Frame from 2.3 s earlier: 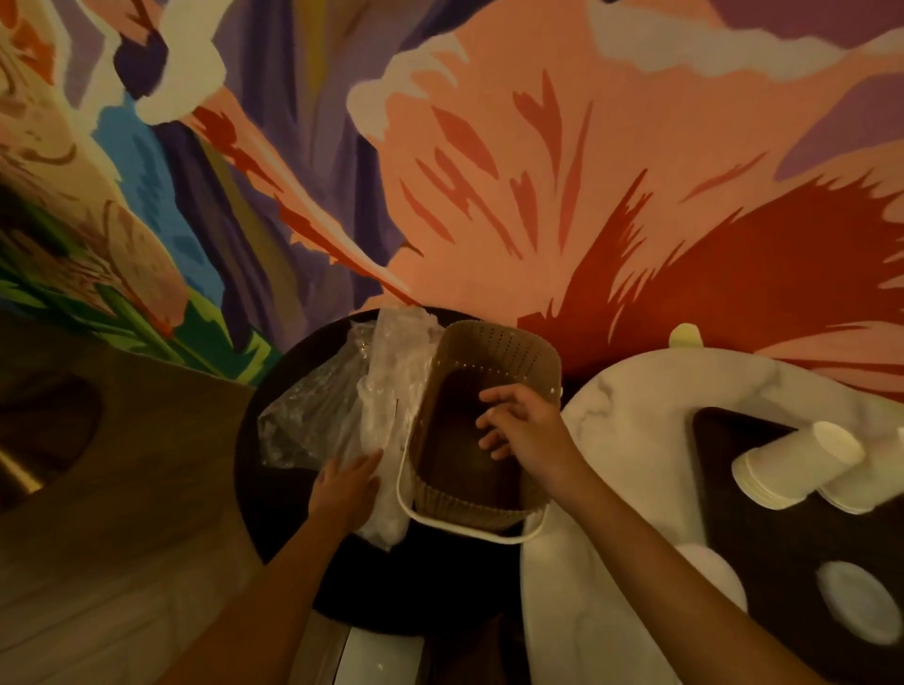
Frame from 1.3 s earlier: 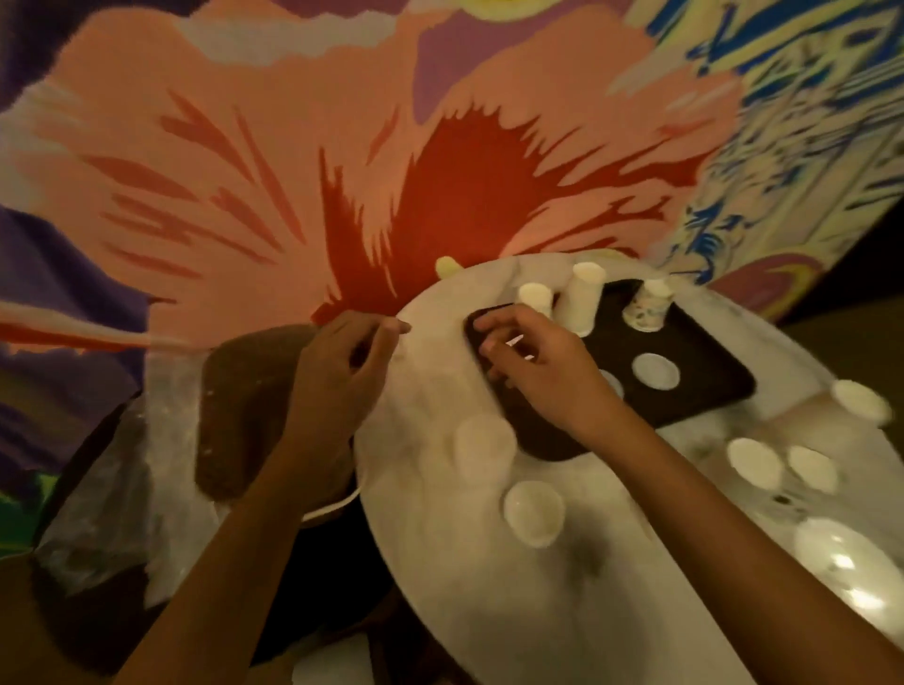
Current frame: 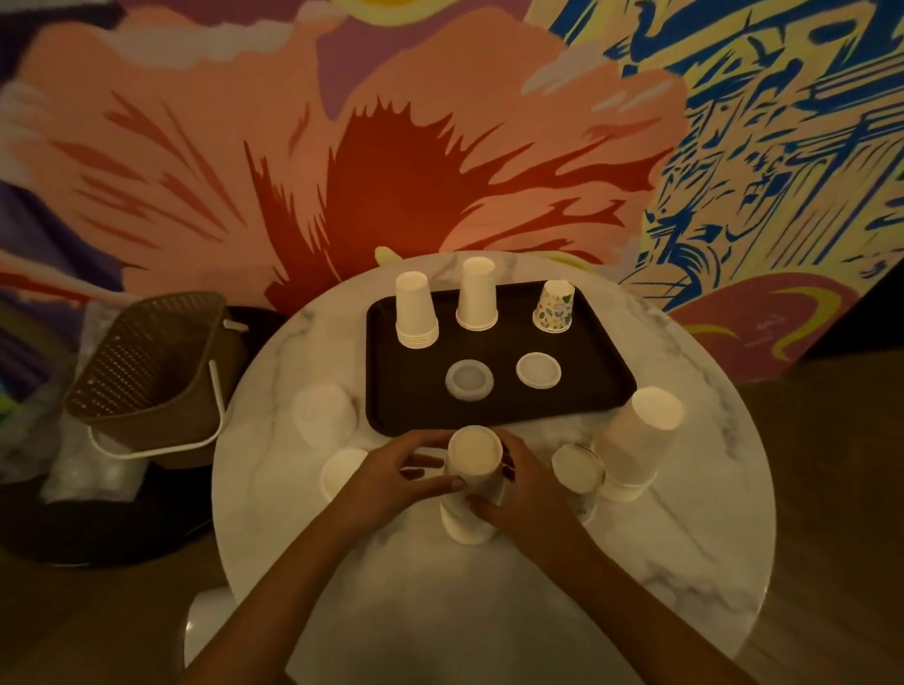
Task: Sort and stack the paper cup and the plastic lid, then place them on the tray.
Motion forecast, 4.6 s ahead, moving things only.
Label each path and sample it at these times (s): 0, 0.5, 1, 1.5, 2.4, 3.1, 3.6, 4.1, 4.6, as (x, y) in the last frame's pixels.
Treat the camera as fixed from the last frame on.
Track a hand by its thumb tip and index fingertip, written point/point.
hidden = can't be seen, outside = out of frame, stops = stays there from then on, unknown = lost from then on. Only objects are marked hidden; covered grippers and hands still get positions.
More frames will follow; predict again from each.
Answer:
white paper cup: (473, 466) (460, 469) (461, 391) (405, 231) (412, 299) (409, 302) (409, 302) (409, 302) hidden
white paper cup: hidden hidden (464, 490) (464, 490) (464, 490) (464, 490) (461, 471) (450, 446) (408, 287)
left hand: (465, 476)/(459, 429) (459, 485)/(446, 427) (460, 394)/(444, 333) (406, 231)/(388, 181) (411, 304)/(399, 286) (420, 455)/(426, 417) (454, 490)/(446, 433) (440, 452)/(429, 398) (395, 270)/(389, 227)
right hand: (456, 486)/(482, 425) (442, 507)/(462, 436) (439, 442)/(460, 352) (394, 271)/(412, 199) (412, 329)/(432, 292) (485, 423)/(477, 373) (440, 517)/(460, 446) (431, 487)/(450, 407) (392, 313)/(409, 252)

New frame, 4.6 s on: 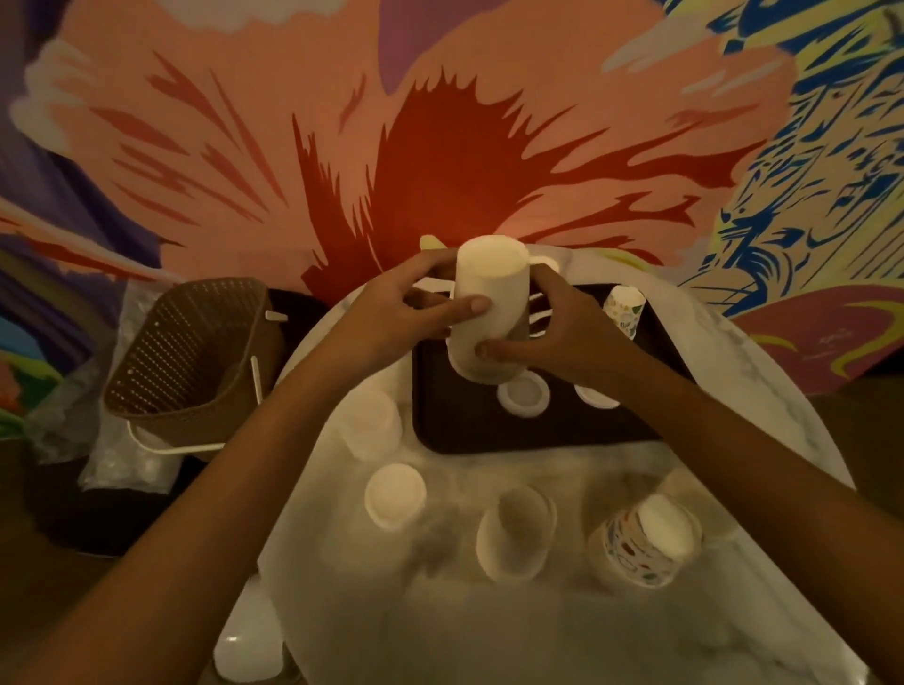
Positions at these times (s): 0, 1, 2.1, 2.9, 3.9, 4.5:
white paper cup: (490, 308) (466, 296) (476, 295) (476, 295) hidden hidden
white paper cup: (518, 530) (518, 530) (518, 521) (507, 343) (472, 294) (473, 296)
left hand: (485, 293)/(479, 240) (463, 292)/(449, 268) (523, 544)/(515, 482) (504, 341)/(501, 283) (456, 294)/(446, 281) (495, 516)/(508, 467)
right hand: (474, 341)/(492, 266) (464, 322)/(486, 280) (504, 571)/(520, 484) (484, 381)/(504, 293) (469, 320)/(494, 278) (547, 531)/(530, 448)

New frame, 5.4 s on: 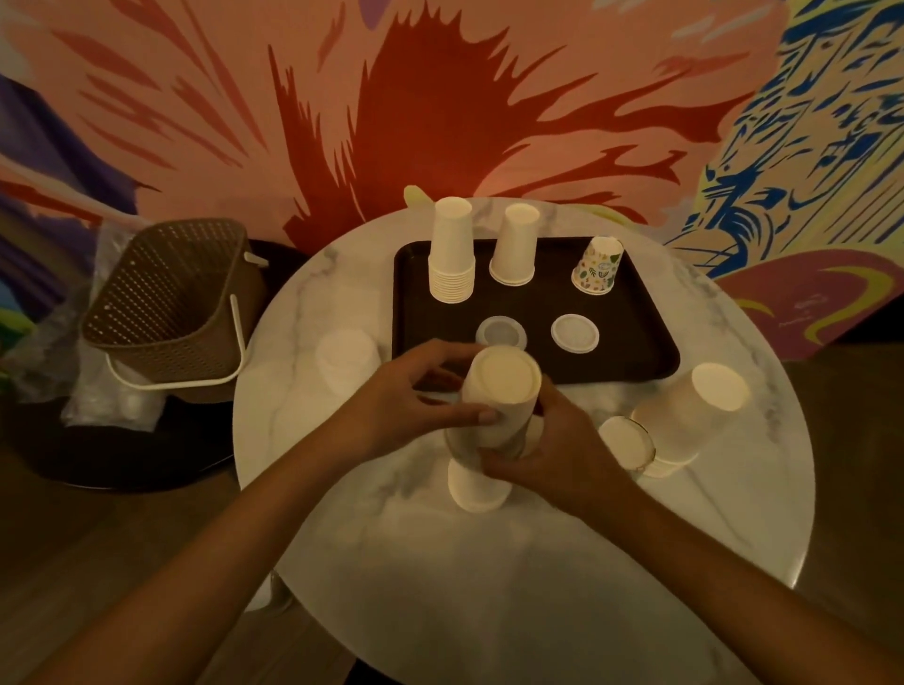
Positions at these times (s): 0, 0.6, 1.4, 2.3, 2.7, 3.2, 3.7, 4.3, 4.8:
white paper cup: (494, 405) (458, 131) (448, 213) (461, 228) (461, 228) hidden hidden hidden hidden
white paper cup: (479, 487) (479, 487) (479, 487) (488, 458) (493, 440) (481, 224) (457, 188) (458, 224) (458, 224)
left hand: (493, 411)/(491, 344) (457, 132)/(459, 78) (442, 248)/(433, 228) (487, 471)/(490, 410) (494, 453)/(493, 391) (478, 215)/(482, 150) (456, 184)/(448, 153) (445, 235)/(439, 217) (474, 443)/(468, 396)
right hand: (468, 454)/(496, 368) (446, 181)/(467, 112) (463, 265)/(484, 237) (470, 496)/(483, 420) (473, 477)/(486, 399) (468, 263)/(483, 178) (451, 209)/(468, 160) (465, 271)/(489, 232) (503, 454)/(505, 376)

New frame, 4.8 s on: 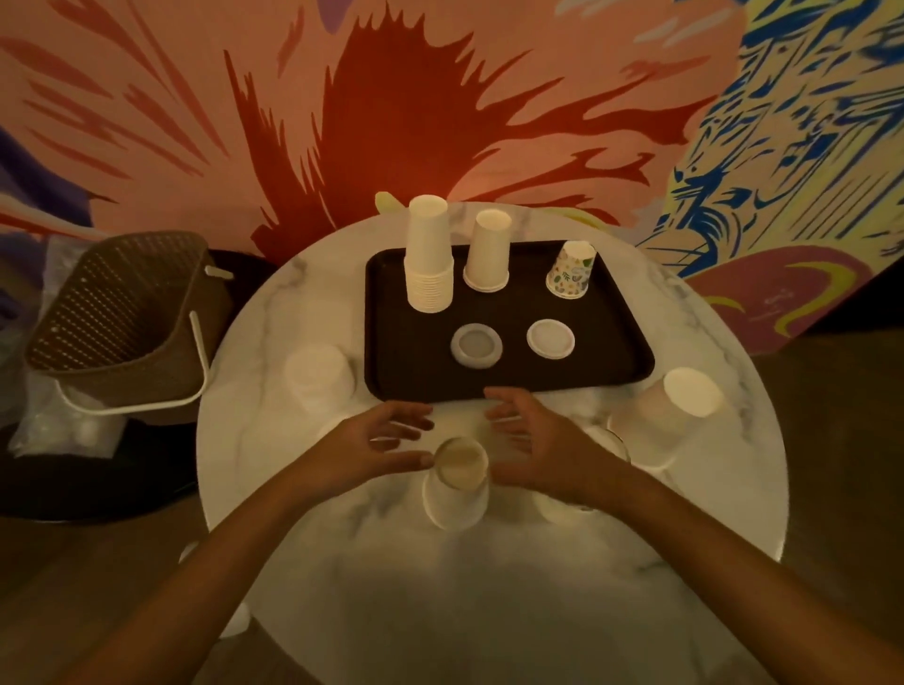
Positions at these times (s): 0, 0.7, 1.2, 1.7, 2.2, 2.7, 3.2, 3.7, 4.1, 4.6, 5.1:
white paper cup: (458, 479) (438, 449) (421, 332) (422, 160) (424, 222) (423, 226) (423, 226) (423, 226) (423, 226) (423, 226) hidden
white paper cup: hidden hidden (435, 475) (435, 475) (435, 475) (435, 475) (431, 467) (431, 421) (427, 228) (426, 172) (425, 221)
left hand: (443, 462)/(439, 410) (442, 470)/(435, 407) (411, 341)/(415, 256) (423, 169)/(414, 114) (426, 219)/(415, 191) (398, 343)/(398, 318) (431, 492)/(425, 428) (433, 441)/(430, 373) (422, 228)/(421, 150) (423, 172)/(418, 131) (420, 214)/(409, 192)
right hand: (475, 469)/(476, 387) (420, 486)/(436, 416) (410, 381)/(423, 287) (415, 189)/(432, 131) (417, 247)/(442, 213) (444, 361)/(449, 324) (424, 506)/(434, 432) (418, 460)/(428, 380) (413, 263)/(430, 175) (414, 188)/(435, 141) (422, 239)/(451, 200)

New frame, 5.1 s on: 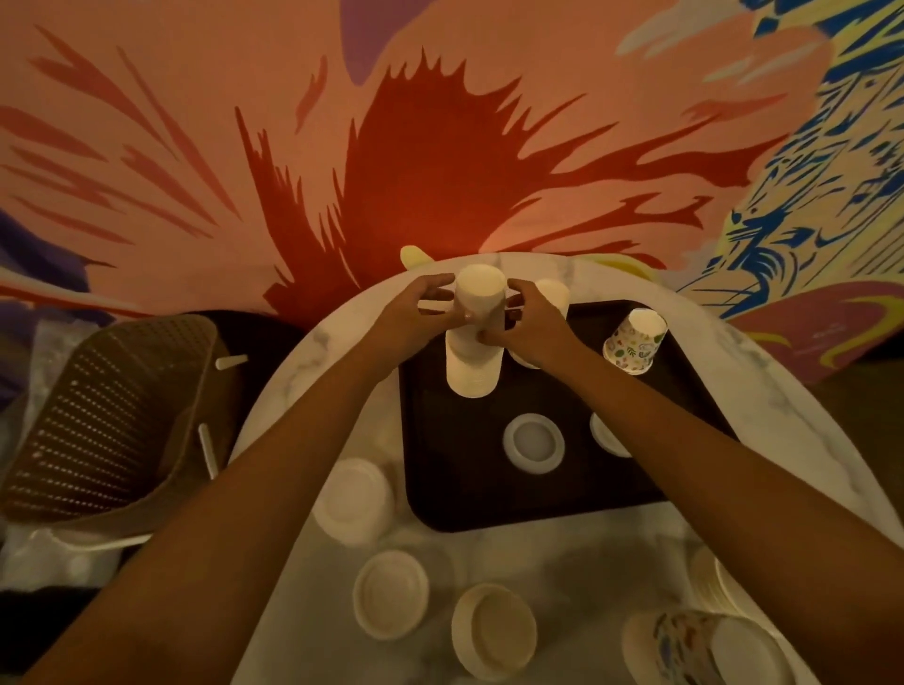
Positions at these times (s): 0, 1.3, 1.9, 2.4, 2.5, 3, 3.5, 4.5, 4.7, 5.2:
white paper cup: (477, 309) (487, 333) (487, 333) hidden hidden hidden hidden hidden hidden hidden
white paper cup: (494, 631) (498, 587) (515, 232) (486, 283) (482, 293) stops
patterned paper cup: (718, 651) (718, 651) (718, 651) (718, 651) (718, 651) (718, 651) (718, 651) (750, 664) (811, 658) (812, 388)
left hand: (475, 306)/(457, 274) (509, 630)/(482, 545) (520, 229)/(501, 169) (489, 271)/(475, 243) (486, 282)/(477, 252) (493, 318)/(454, 272) (662, 611)/(642, 537) outside/(737, 603) outside/(811, 597) (822, 379)/(815, 309)
right hand: (474, 332)/(504, 279) (495, 657)/(499, 547) (506, 280)/(514, 192) (479, 309)/(494, 258) (477, 318)/(492, 269) (555, 340)/(565, 283) (792, 605)/(761, 519) outside/(746, 620) outside/(796, 584) (775, 407)/(795, 323)

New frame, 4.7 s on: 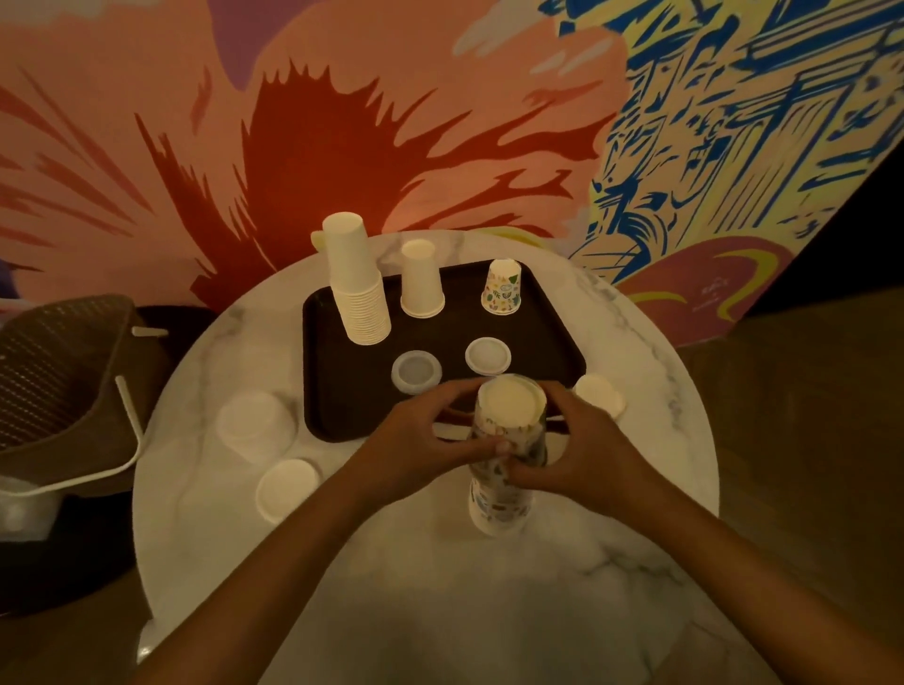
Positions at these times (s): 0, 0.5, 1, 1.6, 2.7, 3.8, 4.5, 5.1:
patterned paper cup: (508, 421) (510, 259) (514, 227) (505, 286) (500, 278) (500, 278) (500, 278) hidden
patterned paper cup: (500, 499) (500, 499) (500, 499) (500, 499) (500, 499) (491, 320) (506, 256) (504, 283)
left hand: (502, 442)/(496, 376) (506, 246)/(509, 206) (516, 228)/(501, 198) (510, 288)/(486, 264) (500, 471)/(511, 420) (482, 334)/(488, 268) (506, 260)/(496, 231) (483, 296)/(472, 275)
right hand: (494, 465)/(510, 385) (499, 276)/(508, 220) (511, 245)/(516, 202) (504, 297)/(519, 261) (515, 501)/(523, 429) (470, 357)/(494, 278) (498, 272)/(503, 244) (516, 295)/(541, 256)

